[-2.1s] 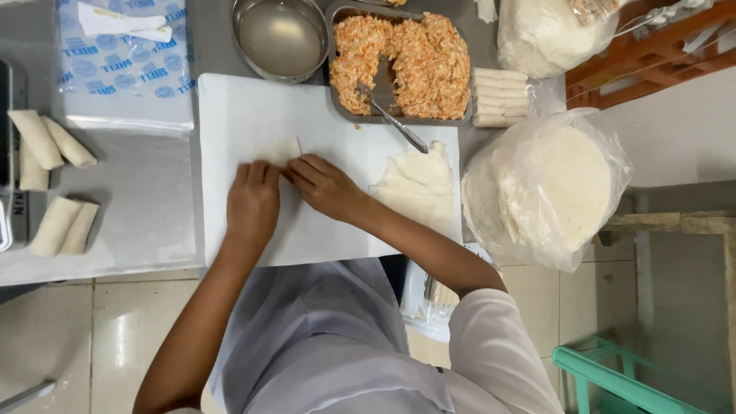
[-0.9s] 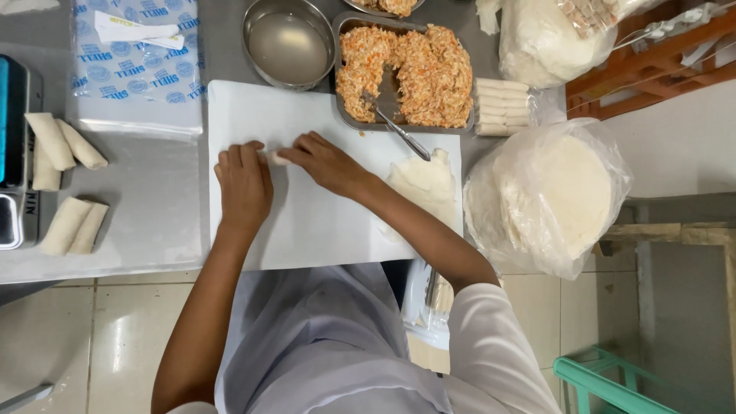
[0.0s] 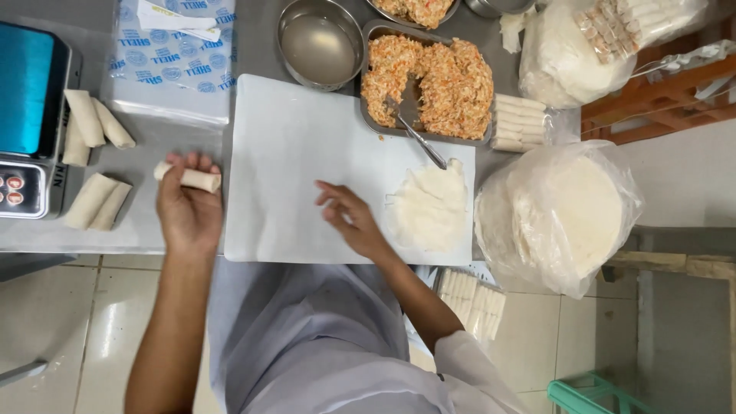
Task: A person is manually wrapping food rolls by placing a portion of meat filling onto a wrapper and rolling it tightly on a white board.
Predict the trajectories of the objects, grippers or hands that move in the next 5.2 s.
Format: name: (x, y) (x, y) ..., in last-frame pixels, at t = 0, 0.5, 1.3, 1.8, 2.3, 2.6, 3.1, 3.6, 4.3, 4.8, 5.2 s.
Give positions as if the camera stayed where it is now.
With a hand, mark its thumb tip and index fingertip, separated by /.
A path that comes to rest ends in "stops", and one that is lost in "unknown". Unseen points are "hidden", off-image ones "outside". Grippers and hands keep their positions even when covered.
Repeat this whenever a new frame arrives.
spring roll: (189, 177) (147, 104) (158, 123) stops
spring roll wrapper: hidden (433, 197) (494, 222) (361, 209) (339, 207) (304, 206) (360, 221) (322, 206) (299, 186) (303, 179) (303, 179)
spring roll wrapper: hidden hidden hidden hidden (396, 205) (388, 205) (439, 201) stops
metal fork: (414, 135) (414, 135) (414, 135) (414, 135) (414, 135) (414, 135) (414, 135) (414, 135) (414, 135) (405, 122) (436, 112)
left hand: (181, 158)/(180, 157) (198, 136)/(158, 95) (404, 236)/(402, 203) (319, 199)/(313, 183) (323, 196)/(329, 195) (290, 175)/(301, 182) (346, 220)/(371, 216) (261, 204)/(265, 201) (292, 226)/(288, 219) (324, 241)/(320, 240) (326, 221)/(304, 179)
right hand: (326, 210)/(320, 182) (401, 226)/(410, 211) (532, 245)/(505, 206) (404, 203)/(403, 199) (375, 214)/(386, 194) (418, 214)/(421, 207) (380, 204)/(375, 173) (355, 154)/(359, 148) (296, 136)/(305, 108) (405, 137)/(411, 136) (441, 125)/(446, 130)

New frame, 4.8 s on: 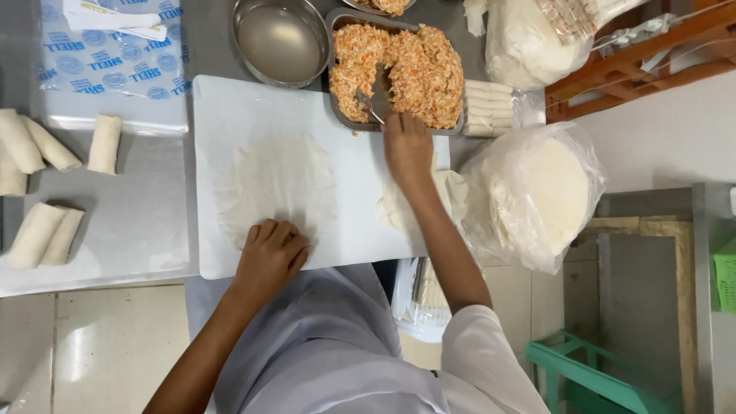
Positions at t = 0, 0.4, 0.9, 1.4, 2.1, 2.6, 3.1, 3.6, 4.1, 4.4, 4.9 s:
spring roll wrapper: (278, 187) (278, 187) (278, 187) (278, 187) (278, 187) (278, 187) (279, 189) (279, 177) (280, 187) (280, 185) (267, 173)
metal fork: (377, 115) (408, 103) (399, 111) (398, 109) (333, 212) (321, 209) (383, 98) (386, 121) stops
portion of meat filling: hidden hidden hidden hidden (281, 226) (285, 225) (290, 222) (287, 215) (284, 208) (282, 208) hidden
left hand: (306, 246)/(301, 244) (306, 225)/(278, 184) (308, 227)/(282, 184) (310, 231)/(282, 185) (265, 252)/(265, 250) (258, 250)/(258, 253) (251, 221)/(249, 227) (276, 220)/(279, 205) (246, 212)/(251, 210) (257, 221)/(259, 207) (239, 218)/(248, 202)
right hand: (378, 130)/(384, 128) (414, 115)/(419, 120) (409, 117)/(412, 125) (409, 113)/(414, 124) (350, 210)/(360, 210) (340, 210)/(348, 213) (390, 101)/(403, 116) (288, 222)/(277, 192) (314, 210)/(307, 202) (310, 217)/(300, 203) (285, 208)/(273, 202)

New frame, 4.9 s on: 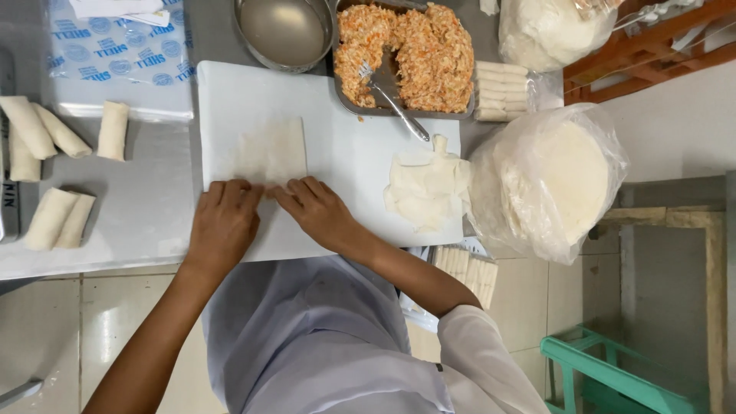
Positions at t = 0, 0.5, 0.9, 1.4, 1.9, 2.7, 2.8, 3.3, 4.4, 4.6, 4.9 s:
spring roll wrapper: (270, 158) (279, 153) (281, 153) (281, 152) (281, 159) (283, 154) (284, 148) (285, 145) (276, 135) (277, 120) (260, 122)
left hand: (245, 204)/(253, 188) (284, 196)/(289, 186) (291, 197)/(291, 183) (293, 201)/(292, 182) (293, 200)/(292, 182) (275, 179)/(274, 178) (276, 173)/(272, 176) (266, 156)/(264, 157) (257, 138)/(261, 130) (269, 133)/(260, 117) (249, 113)/(244, 105)
right hand: (289, 193)/(277, 187) (304, 168)/(295, 153) (280, 84)/(295, 52) (285, 172)/(292, 115) (271, 162)/(262, 119) (292, 184)/(289, 175) (289, 183)/(285, 172) (295, 159)/(289, 158) (298, 135)/(280, 128) (286, 134)/(281, 116) (273, 134)/(262, 111)

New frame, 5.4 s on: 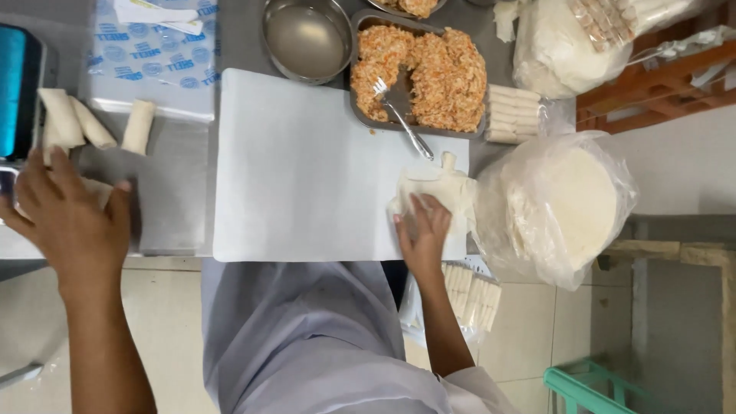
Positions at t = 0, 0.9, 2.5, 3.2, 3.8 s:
spring roll wrapper: (97, 192) hidden (65, 204) stops
spring roll wrapper: (434, 199) (396, 199) (330, 211) (352, 219) (293, 217)
left hand: (128, 184)/(54, 153) (348, 163)/(354, 173) (283, 161)/(297, 173) (357, 232)/(358, 214) (243, 200)/(235, 191)
right hand: (391, 220)/(407, 196) (467, 197)/(467, 195) (379, 187)/(380, 181) (333, 168)/(342, 167) (356, 170)/(354, 164)

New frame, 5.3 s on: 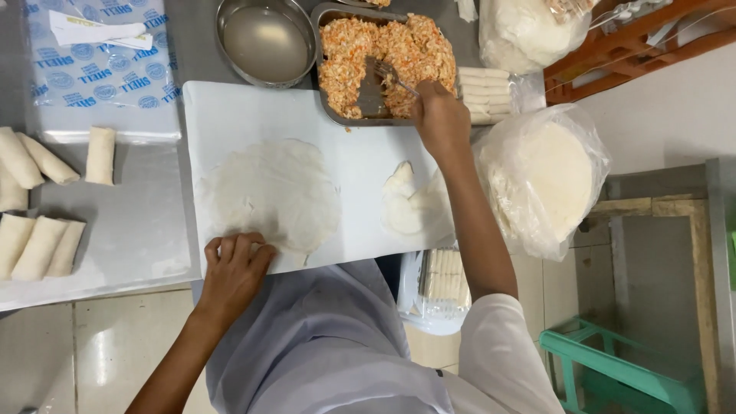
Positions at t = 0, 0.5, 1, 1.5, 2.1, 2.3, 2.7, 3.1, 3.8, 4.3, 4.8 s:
metal fork: (405, 87) (384, 113) (388, 109) (394, 102) (335, 219) (343, 220) (339, 217) (373, 139) (398, 114) stops
portion of meat filling: hidden hidden hidden (361, 89) (290, 234) (289, 234) (295, 234) (294, 233) (290, 222) (287, 214) (290, 211)
left hand: (267, 251)/(265, 254) (277, 264)/(269, 268) (277, 259)/(277, 254) (281, 255)/(282, 249) (288, 254)/(257, 197) (287, 260)/(257, 207) (287, 260)/(256, 212) (275, 261)/(265, 246) (280, 228)/(279, 216) (257, 233)/(261, 222) (264, 229)/(260, 215)
right hand: (414, 106)/(417, 102) (397, 121)/(400, 120) (396, 100)/(413, 111) (406, 100)/(412, 115) (344, 222)/(350, 223) (360, 221)/(366, 221) (355, 216)/(361, 219) (384, 151)/(387, 152) (295, 225)/(281, 206) (317, 214)/(308, 207) (328, 205)/(320, 201)

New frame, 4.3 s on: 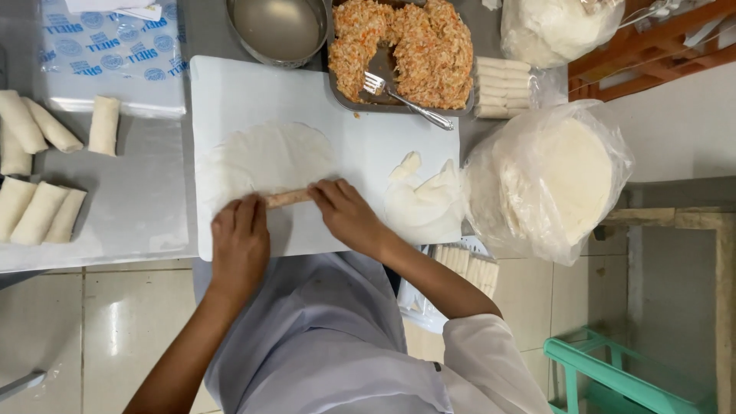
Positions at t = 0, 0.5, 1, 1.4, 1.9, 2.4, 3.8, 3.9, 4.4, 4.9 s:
spring roll wrapper: (276, 174) (275, 172) (256, 172) (274, 157) (273, 159) (276, 157) (278, 149) (276, 150) (272, 139) (272, 141)
portion of meat filling: (287, 198) (291, 196) (271, 200) hidden hidden hidden hidden hidden hidden hidden
left hand: (255, 215)/(260, 204) (263, 212)/(259, 197) (233, 218)/(237, 204) (291, 203)/(285, 180) (293, 203)/(286, 189) (292, 200)/(286, 184) (280, 186)/(279, 174) (274, 178)/(273, 170) (272, 165)/(273, 161) (255, 133)/(252, 140)
right hand: (318, 200)/(309, 193) (330, 191)/(321, 187) (289, 196)/(281, 194) (295, 116)/(290, 93) (289, 172)/(281, 128) (281, 158)/(265, 115) (288, 181)/(284, 178) (288, 175)/(283, 170) (284, 165)/(280, 162) (283, 136)/(279, 136)

